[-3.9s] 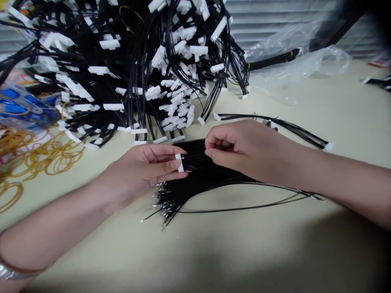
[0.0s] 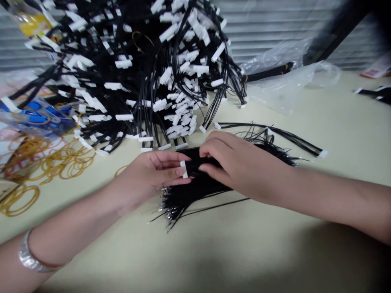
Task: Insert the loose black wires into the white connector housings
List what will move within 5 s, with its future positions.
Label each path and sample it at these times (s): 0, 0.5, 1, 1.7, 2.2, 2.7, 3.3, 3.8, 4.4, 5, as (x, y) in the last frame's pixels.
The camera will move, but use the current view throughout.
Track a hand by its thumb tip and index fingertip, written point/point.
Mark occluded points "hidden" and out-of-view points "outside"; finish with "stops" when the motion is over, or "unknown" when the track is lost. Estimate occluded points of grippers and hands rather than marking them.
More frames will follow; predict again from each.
black wire harness with white connectors: (197, 166) (205, 177) (262, 142) (276, 92) (281, 74) hidden hidden outside hidden hidden
black wire harness with white connectors: (274, 130) (274, 130) (274, 130) (274, 130) (274, 130) (274, 130) (274, 130) (274, 130) (264, 117) (271, 118)
left hand: (190, 172)/(189, 161) (195, 186)/(198, 172) (172, 162)/(166, 133) unknown
right hand: (204, 167)/(206, 159) (203, 185)/(210, 176) (276, 141)/(256, 137) (274, 107)/(265, 103) (285, 82)/(278, 88) unknown

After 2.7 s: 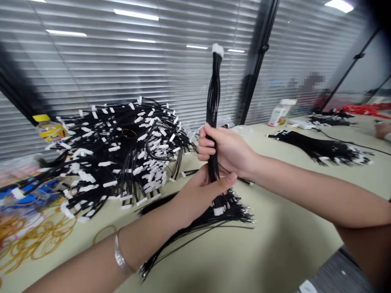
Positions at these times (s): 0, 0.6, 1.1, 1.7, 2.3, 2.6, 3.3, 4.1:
black wire harness with white connectors: (212, 126) (236, 128) (288, 139) hidden hidden hidden hidden hidden
black wire harness with white connectors: (192, 172) (192, 172) (192, 172) (206, 166) (164, 189) (150, 191) (147, 194) (156, 188)
left hand: (235, 172)/(230, 170) (206, 221)/(219, 204) (177, 259)/(193, 232) (170, 249)/(176, 220) (154, 198)/(159, 197) (151, 193)/(154, 195) (144, 192)/(147, 192) (145, 192)/(147, 192)
right hand: (202, 121)/(206, 135) (231, 119)/(238, 133) (272, 141)/(286, 140) (209, 166)/(210, 166) (196, 181)/(197, 179) (172, 196)/(170, 188) (157, 236)/(159, 236) (158, 230)/(155, 232)

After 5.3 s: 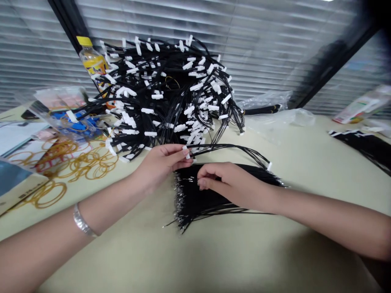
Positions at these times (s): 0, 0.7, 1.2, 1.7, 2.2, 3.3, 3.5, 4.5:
black wire harness with white connectors: (232, 146) (208, 172) stops
small bunch of black wires: (199, 180) (216, 167) (209, 173) (209, 173) (207, 174) stops
left hand: (192, 151)/(191, 151) (204, 175)/(204, 174) (203, 175)/(202, 172) (203, 175)/(203, 172) (205, 176)/(204, 173) (205, 175)/(202, 171) (205, 176)/(201, 173) (204, 175)/(204, 175)
right hand: (200, 180)/(202, 188) (223, 167)/(229, 175) (216, 173)/(220, 181) (214, 174)/(221, 181) (212, 174)/(217, 180) (211, 176)/(214, 183) (210, 175)/(211, 182) (214, 177)/(216, 183)

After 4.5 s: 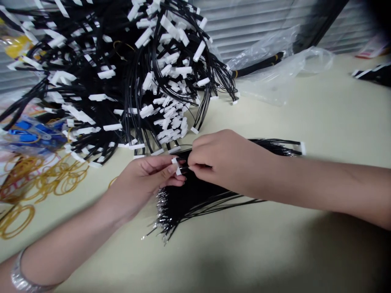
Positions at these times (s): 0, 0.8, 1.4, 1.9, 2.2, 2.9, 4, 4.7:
black wire harness with white connectors: (185, 163) (232, 164) (191, 157) (192, 160) (191, 160) (185, 163) (232, 147) (193, 158)
small bunch of black wires: hidden hidden hidden hidden hidden hidden (182, 188) (199, 155)
right hand: (199, 166)/(202, 173) (193, 147)/(193, 146) (205, 156)/(213, 162) (200, 154)/(208, 162) (201, 155)/(207, 163) (191, 161)/(196, 163) (188, 187)/(192, 194) (206, 153)/(212, 163)

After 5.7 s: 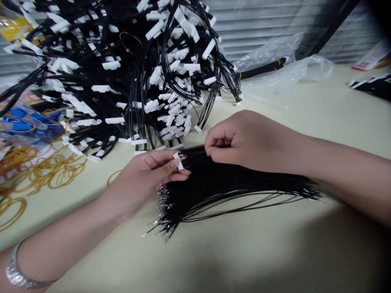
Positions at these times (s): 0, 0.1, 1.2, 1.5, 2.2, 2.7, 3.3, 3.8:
black wire harness with white connectors: (199, 156) (199, 157) (199, 157) (199, 157) (198, 157) (194, 158) (193, 158) (190, 159)
small bunch of black wires: (205, 153) (205, 153) (205, 153) (204, 154) (203, 153) (198, 154) (197, 156) (194, 156)
right hand: (215, 151)/(221, 160) (215, 151)/(220, 160) (214, 151)/(220, 160) (214, 151)/(220, 162) (214, 153)/(221, 160) (205, 154)/(208, 161) (206, 156)/(209, 165) (203, 155)/(208, 165)

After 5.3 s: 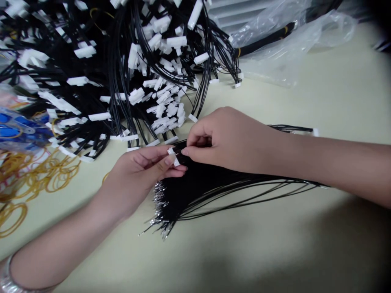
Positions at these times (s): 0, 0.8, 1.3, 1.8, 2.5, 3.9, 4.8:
black wire harness with white connectors: (181, 155) (183, 154) (184, 157) (244, 132) (190, 150) (183, 154) (213, 140)
loose black wire: hidden (248, 206) (248, 206) (184, 221) (196, 148) (187, 151) hidden
left hand: (178, 158)/(181, 154) (178, 160)/(181, 154) (180, 161)/(184, 157) (178, 158)/(183, 157) (178, 157)/(182, 157) (176, 159)/(178, 158) (165, 152)/(173, 136)
right hand: (186, 149)/(197, 155) (185, 152)/(190, 158) (183, 155)/(188, 162) (192, 229)/(195, 225) (203, 143)/(207, 153) (194, 150)/(202, 155) (201, 150)/(193, 145)

